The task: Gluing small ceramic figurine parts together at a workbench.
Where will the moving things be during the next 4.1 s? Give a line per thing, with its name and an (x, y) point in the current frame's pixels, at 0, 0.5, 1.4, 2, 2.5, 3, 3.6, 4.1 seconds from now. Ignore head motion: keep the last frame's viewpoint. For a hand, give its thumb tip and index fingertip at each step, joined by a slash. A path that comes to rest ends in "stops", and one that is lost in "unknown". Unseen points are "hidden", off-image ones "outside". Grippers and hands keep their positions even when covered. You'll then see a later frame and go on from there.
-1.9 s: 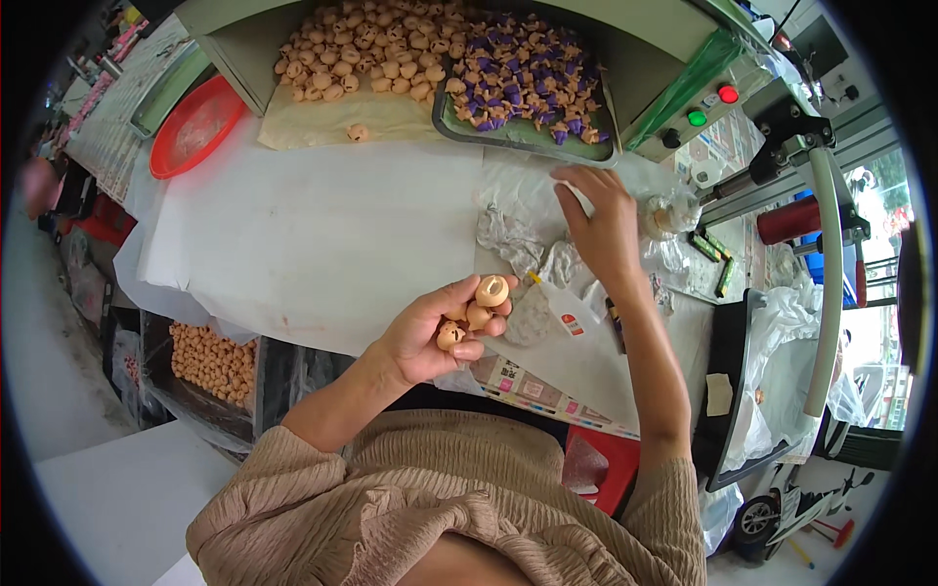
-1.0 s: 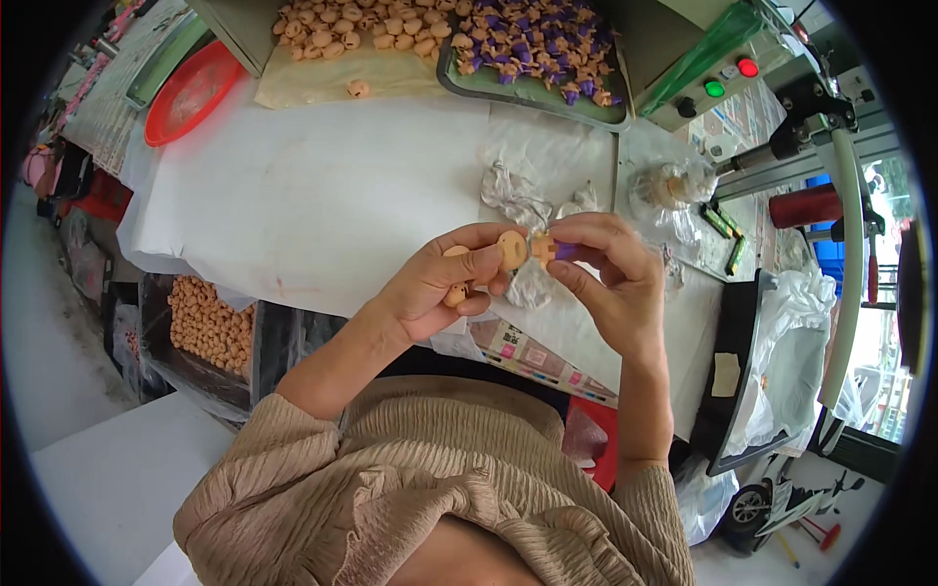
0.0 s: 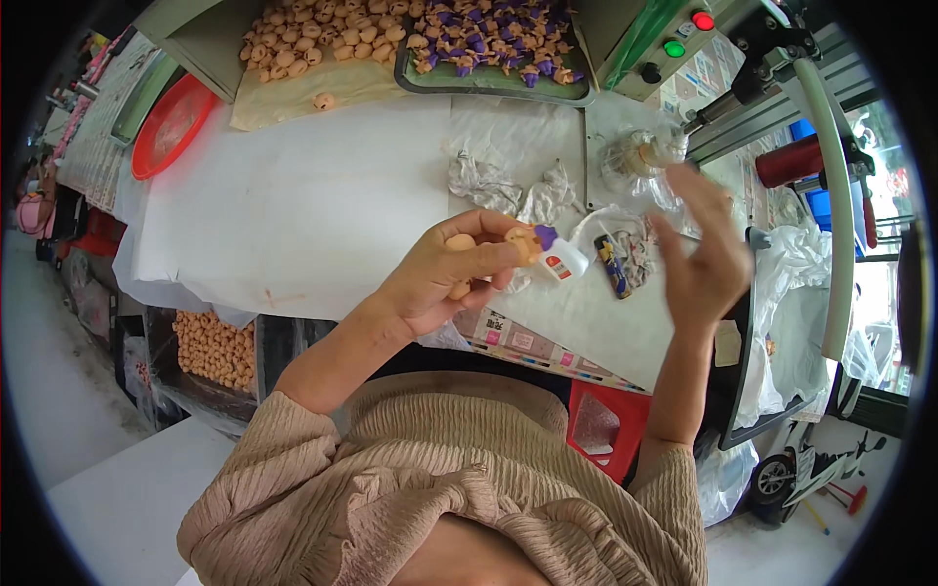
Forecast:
white glue bottle with yellow nozzle: (561, 259) (561, 259) (561, 259) (561, 259) (561, 259) (561, 259) (548, 254) (597, 259)
peach figurine head: (520, 243) (518, 238) (524, 192) (660, 139) (664, 156) hidden hidden hidden
peach figurine head: (484, 264) (496, 263) (510, 213) hidden hidden hidden (510, 164) (479, 197)
peach figurine head: (460, 245) hidden hidden hidden hidden hidden (500, 140) (458, 226)
peach figurine head: (459, 290) (465, 281) (487, 231) hidden hidden hidden hidden (437, 251)
purple and peach figurine body: (542, 237) (529, 217) (527, 170) (664, 125) (670, 147) hidden hidden hidden
assembled purple and peach figurine: hidden (668, 146) (786, 319) hidden hidden hidden hidden hidden
left hand: (514, 247)/(522, 235) (506, 236)/(524, 220) (512, 183)/(531, 175) (668, 149)/(657, 137) (667, 162)/(664, 139) (659, 160)/(653, 134) (493, 111)/(515, 129) (469, 193)/(495, 176)

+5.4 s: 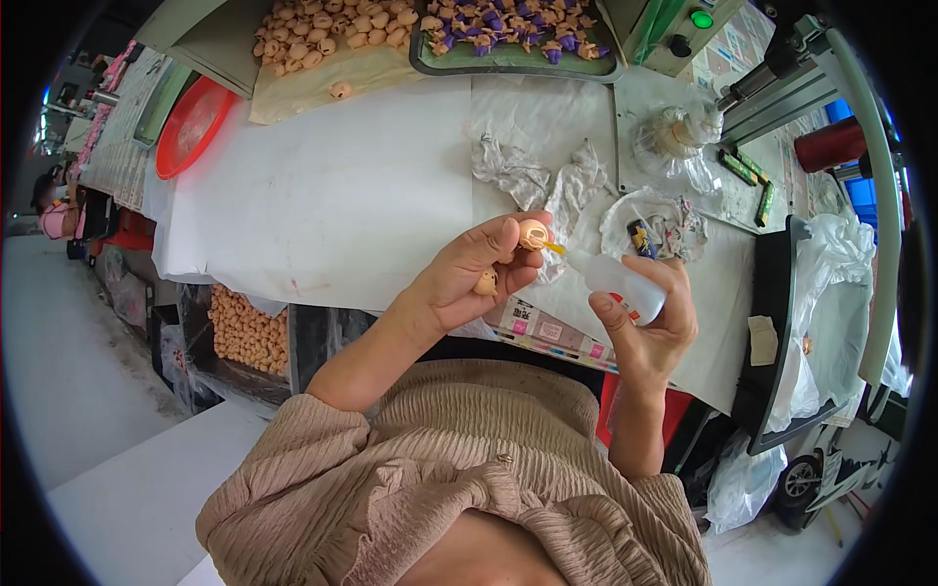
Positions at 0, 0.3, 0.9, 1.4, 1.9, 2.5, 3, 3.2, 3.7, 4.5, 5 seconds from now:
white glue bottle with yellow nozzle: (623, 287) (623, 281) (632, 290) (633, 290) (648, 280) (575, 242) (587, 231) stops
peach figurine head: (532, 233) (533, 232) (538, 233) (539, 230) (535, 224) (454, 212) (424, 209) (420, 234) (478, 222) (517, 264) (514, 266)
peach figurine head: hidden hidden hidden hidden hidden (423, 224) hidden hidden hidden (479, 254) (473, 256)
peach figurine head: (485, 281) (486, 280) (490, 281) (491, 279) (487, 274) (408, 271) (390, 267) (386, 296) (435, 275) (461, 294) (465, 279)
purple and peach figurine body: hidden hidden hidden hidden hidden hidden hidden hidden (523, 215) (537, 265) (534, 264)
purple and peach figurine body: hidden hidden hidden hidden hidden hidden hidden hidden (523, 215) (537, 265) (534, 264)
left hand: (506, 218)/(544, 219) (507, 217)/(546, 220) (516, 225)/(545, 215) (517, 225)/(545, 211) (509, 216)/(543, 207) (426, 221)/(461, 182) (384, 200)/(432, 186) (383, 225)/(428, 206) (452, 212)/(492, 206) (501, 245)/(523, 248) (506, 257)/(517, 253)
right hand: (588, 296)/(627, 262) (589, 287)/(628, 254) (603, 295)/(641, 265) (606, 292)/(640, 265) (621, 281)/(655, 255) (560, 235)/(576, 214) (473, 33)/(455, 27) (486, 40)/(470, 30) (527, 231)/(527, 206) (550, 285)/(540, 271) (542, 291)/(532, 281)

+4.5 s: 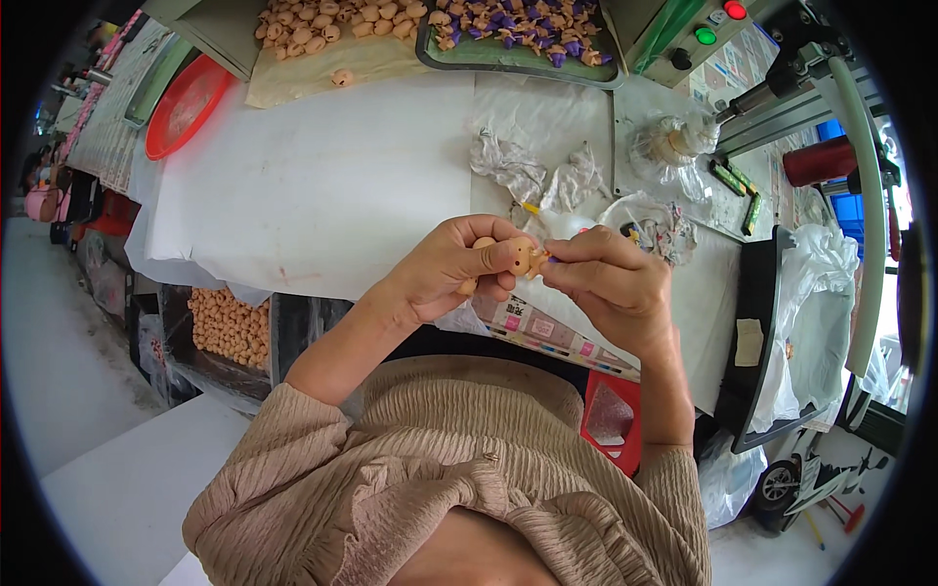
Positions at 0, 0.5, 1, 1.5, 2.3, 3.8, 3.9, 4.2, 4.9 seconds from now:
white glue bottle with yellow nozzle: (572, 227) (572, 227) (572, 227) (572, 227) (572, 227) (572, 227) (572, 227) (572, 227) (609, 253)
peach figurine head: (523, 258) (520, 260) (531, 215) (531, 209) (520, 157) (688, 142) hidden hidden hidden
peach figurine head: (485, 246) (480, 248) hidden hidden hidden hidden hidden (606, 119) (502, 204)
peach figurine head: (466, 286) (470, 271) (473, 255) (475, 253) (474, 198) hidden hidden hidden (462, 257)
purple and peach figurine body: (545, 259) (541, 259) (552, 208) (546, 191) (525, 134) hidden hidden hidden hidden
purple and peach figurine body: (545, 259) (541, 259) (552, 208) (546, 191) (525, 134) hidden hidden hidden hidden
left hand: (510, 238)/(529, 242) (515, 250)/(523, 247) (509, 198)/(528, 209) (516, 197)/(540, 194) (507, 137)/(533, 139) (688, 149)/(688, 127) (680, 144)/(679, 119) (623, 130)/(614, 118) (479, 187)/(504, 181)
right hand: (556, 280)/(549, 265) (547, 285)/(540, 274) (793, 174)/(812, 149) unknown

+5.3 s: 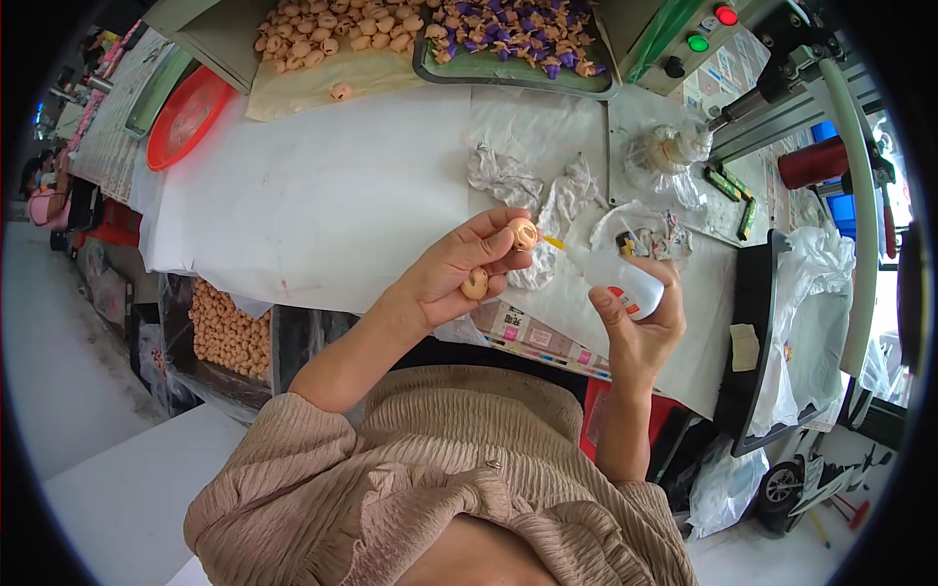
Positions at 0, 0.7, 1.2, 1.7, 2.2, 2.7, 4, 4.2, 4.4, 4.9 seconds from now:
white glue bottle with yellow nozzle: (620, 283) (613, 278) (618, 290) (615, 292) (620, 286) (566, 252) (578, 245) stops
peach figurine head: (522, 234) (524, 234) (525, 233) (527, 233) (523, 228) (444, 196) (500, 222) (519, 241) (526, 250) (518, 224)
peach figurine head: (475, 284) (476, 282) (477, 282) (477, 282) (475, 277) (409, 260) (449, 278) (466, 293) (476, 300) (463, 281)
purple and peach figurine body: hidden hidden hidden hidden hidden hidden (531, 215) (548, 231) (553, 240) (541, 212)
left hand: (505, 232)/(523, 214) (506, 232)/(526, 216) (510, 235)/(529, 214) (509, 237)/(529, 214) (506, 233)/(526, 208) (416, 190)/(451, 181) (484, 230)/(504, 202) (511, 255)/(520, 221) (517, 262)/(525, 233) (501, 225)/(518, 212)
right hand: (587, 288)/(625, 266) (583, 281)/(617, 260) (589, 289)/(623, 272) (587, 290)/(619, 273) (593, 284)/(623, 270) (552, 251)/(580, 237) (532, 234)/(533, 206) (545, 249)/(547, 222) (549, 256)/(551, 230) (655, 199)/(662, 173)

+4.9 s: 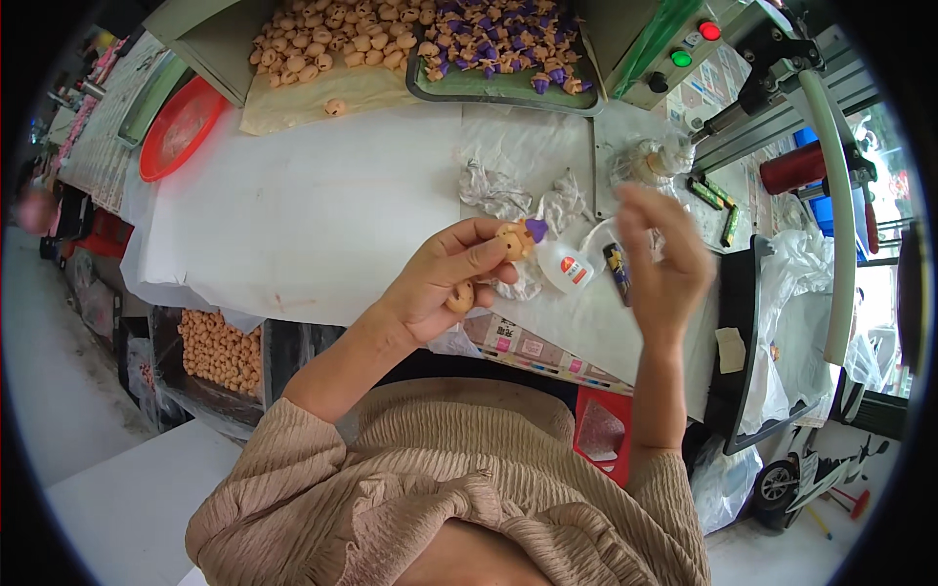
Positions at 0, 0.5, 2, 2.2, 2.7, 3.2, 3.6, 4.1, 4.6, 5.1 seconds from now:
long white press lever: (840, 209) hidden hidden hidden hidden (869, 249) (834, 217) stops
peach figurine head: (511, 242) (528, 238) (661, 152) (667, 159) (671, 167) hidden hidden hidden hidden hidden
purple and peach figurine body: (533, 230) (547, 227) (661, 134) (667, 148) (676, 157) hidden hidden hidden hidden hidden
white plastic liner sheet: (791, 330) (791, 330) (791, 330) (791, 330) (791, 330) (791, 330) (819, 328) (820, 351) (806, 349) (820, 356)
left hand: (496, 243)/(511, 230) (511, 229)/(533, 222) (658, 152)/(650, 150) (670, 162)/(663, 139) (667, 171)/(669, 148) (673, 177)/(675, 148) (680, 217)/(693, 203) (791, 337)/(817, 346) (774, 282)/(777, 282) (785, 302)/(777, 289)

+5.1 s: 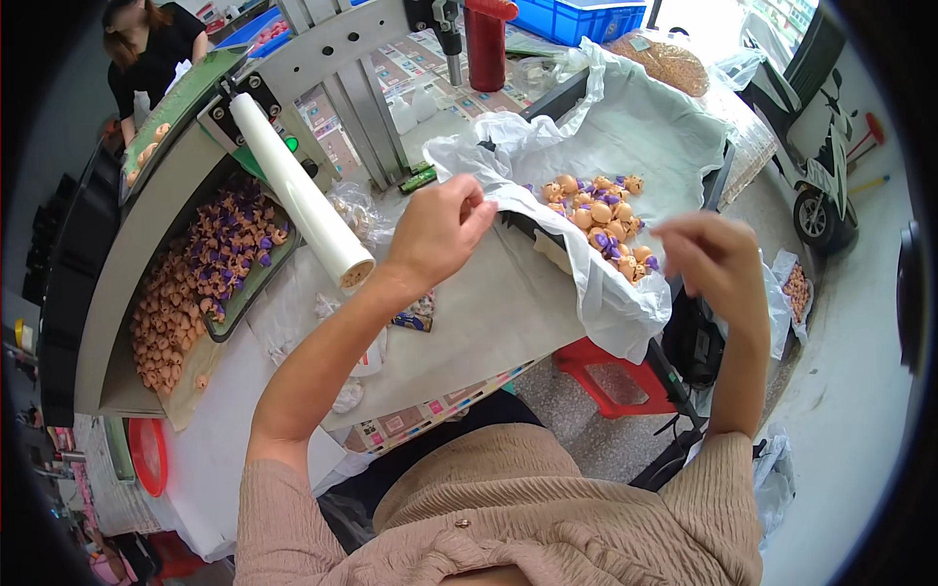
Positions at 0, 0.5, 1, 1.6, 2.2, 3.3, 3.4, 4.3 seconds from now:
white glue bottle with yellow nozzle: (372, 353) (372, 353) (372, 353) (372, 353) (372, 353) (419, 360) (417, 365) (417, 372)
peach figurine head: hidden hidden hidden hidden (275, 425) (292, 436) (297, 431) (303, 432)
white plastic liner sheet: (608, 176) (597, 155) (600, 177) (593, 200) (553, 210) stops
left hand: (493, 206)/(476, 209) (494, 183)/(477, 157) (491, 193)/(447, 172) (473, 244)/(473, 264) (246, 413)/(251, 401) (280, 444)/(288, 420) (288, 441)/(292, 417) (296, 442)/(298, 418)
right hand: (671, 238)/(657, 231) (566, 269)/(537, 236) (536, 143)/(536, 131) (490, 132)/(502, 129) (406, 432)/(394, 417) (324, 437)/(331, 404) (323, 441)/(328, 410) (329, 441)/(329, 412)

